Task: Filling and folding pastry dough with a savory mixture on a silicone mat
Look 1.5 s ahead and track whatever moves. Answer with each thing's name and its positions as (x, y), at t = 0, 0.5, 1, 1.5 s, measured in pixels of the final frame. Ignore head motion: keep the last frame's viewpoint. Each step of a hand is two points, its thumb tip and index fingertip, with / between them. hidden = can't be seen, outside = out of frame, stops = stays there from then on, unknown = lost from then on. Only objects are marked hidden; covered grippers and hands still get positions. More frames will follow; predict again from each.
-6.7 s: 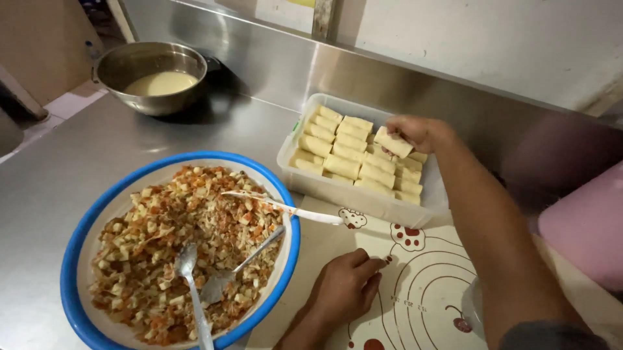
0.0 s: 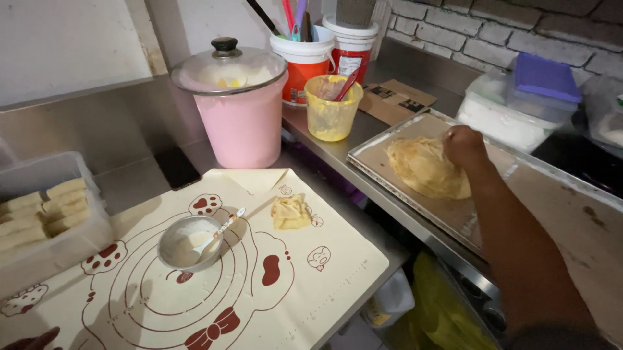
thin pastry wrapper: (430, 165) (453, 162) (467, 175) (489, 192)
right hand: (447, 139)/(445, 136) (483, 144)/(484, 138) (513, 185)/(506, 175) (512, 178)/(501, 167)

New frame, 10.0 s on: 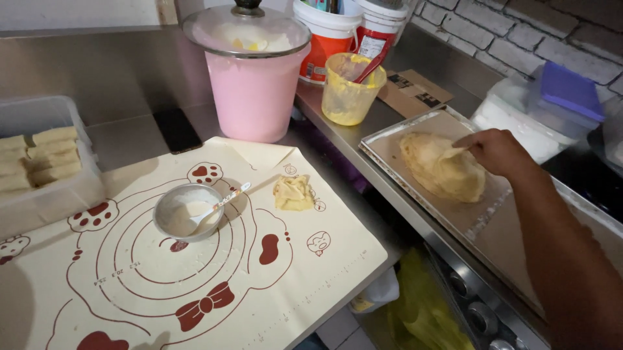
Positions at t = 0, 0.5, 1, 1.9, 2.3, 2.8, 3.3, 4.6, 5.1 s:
thin pastry wrapper: (450, 165) (494, 196) (571, 285) outside outside (140, 326) outside outside outside
right hand: (475, 147)/(456, 147) (546, 201)/(526, 196) (564, 212)/(582, 246) outside outside (217, 300)/(210, 309) (226, 312)/(213, 311) outside/(223, 348) outside/(238, 346)

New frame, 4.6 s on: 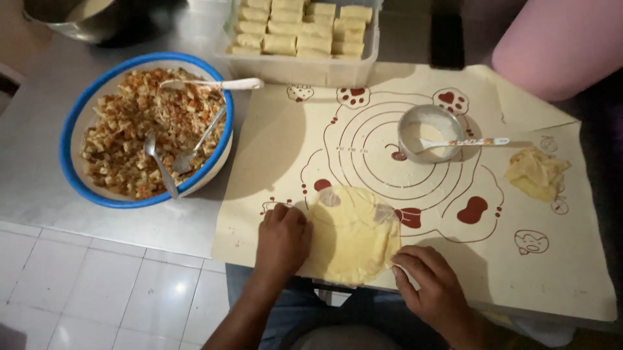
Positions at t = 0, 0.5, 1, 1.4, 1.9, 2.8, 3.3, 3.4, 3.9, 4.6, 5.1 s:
thin pastry wrapper: (350, 235) (351, 235) (349, 234) (283, 224) stops
metal spoon: (161, 165) (161, 165) (161, 165) (161, 165) (159, 162) (80, 134) (84, 138) (85, 138) (88, 137) stops
metal fork: (201, 139) (201, 139) (201, 139) (201, 139) hidden hidden (206, 112) (207, 112) (174, 106) (213, 119) (219, 136)
left hand: (307, 224)/(301, 223) (303, 226)/(297, 207) (332, 240)/(317, 199) (333, 238)/(328, 197) (157, 167)/(175, 163) (68, 130)/(69, 129) (74, 133)/(79, 135) (74, 133)/(79, 135) (80, 134)/(82, 137) (74, 133)/(77, 133) (79, 131)/(83, 135)
right hand: (395, 268)/(394, 258) (409, 275)/(405, 266) (367, 275)/(386, 226) (364, 262)/(371, 229) (203, 131)/(199, 125) (168, 123)/(171, 131) (219, 113)/(218, 121) (218, 118)/(219, 126) (189, 102)/(177, 104) (221, 114)/(215, 120) (225, 133)/(219, 141)

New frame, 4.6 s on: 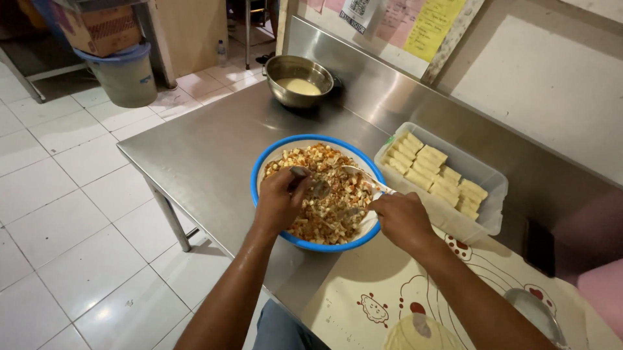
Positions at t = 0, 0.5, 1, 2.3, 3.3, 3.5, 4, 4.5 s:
metal spoon: (310, 181) (309, 181) (309, 179) (289, 164) stops
metal fork: (365, 209) (360, 223) (361, 225) (344, 206) (359, 189) (346, 194) (325, 215) hidden
left hand: (307, 175)/(307, 176) (308, 174)/(306, 178) (307, 175)/(308, 178) (279, 163)/(282, 162) stops
right hand: (380, 212)/(369, 212) (372, 225)/(361, 227) (369, 222)/(360, 224) (356, 209)/(342, 207) (374, 198)/(363, 192) (365, 205)/(351, 198) (348, 221)/(330, 217) (336, 234)/(323, 231)

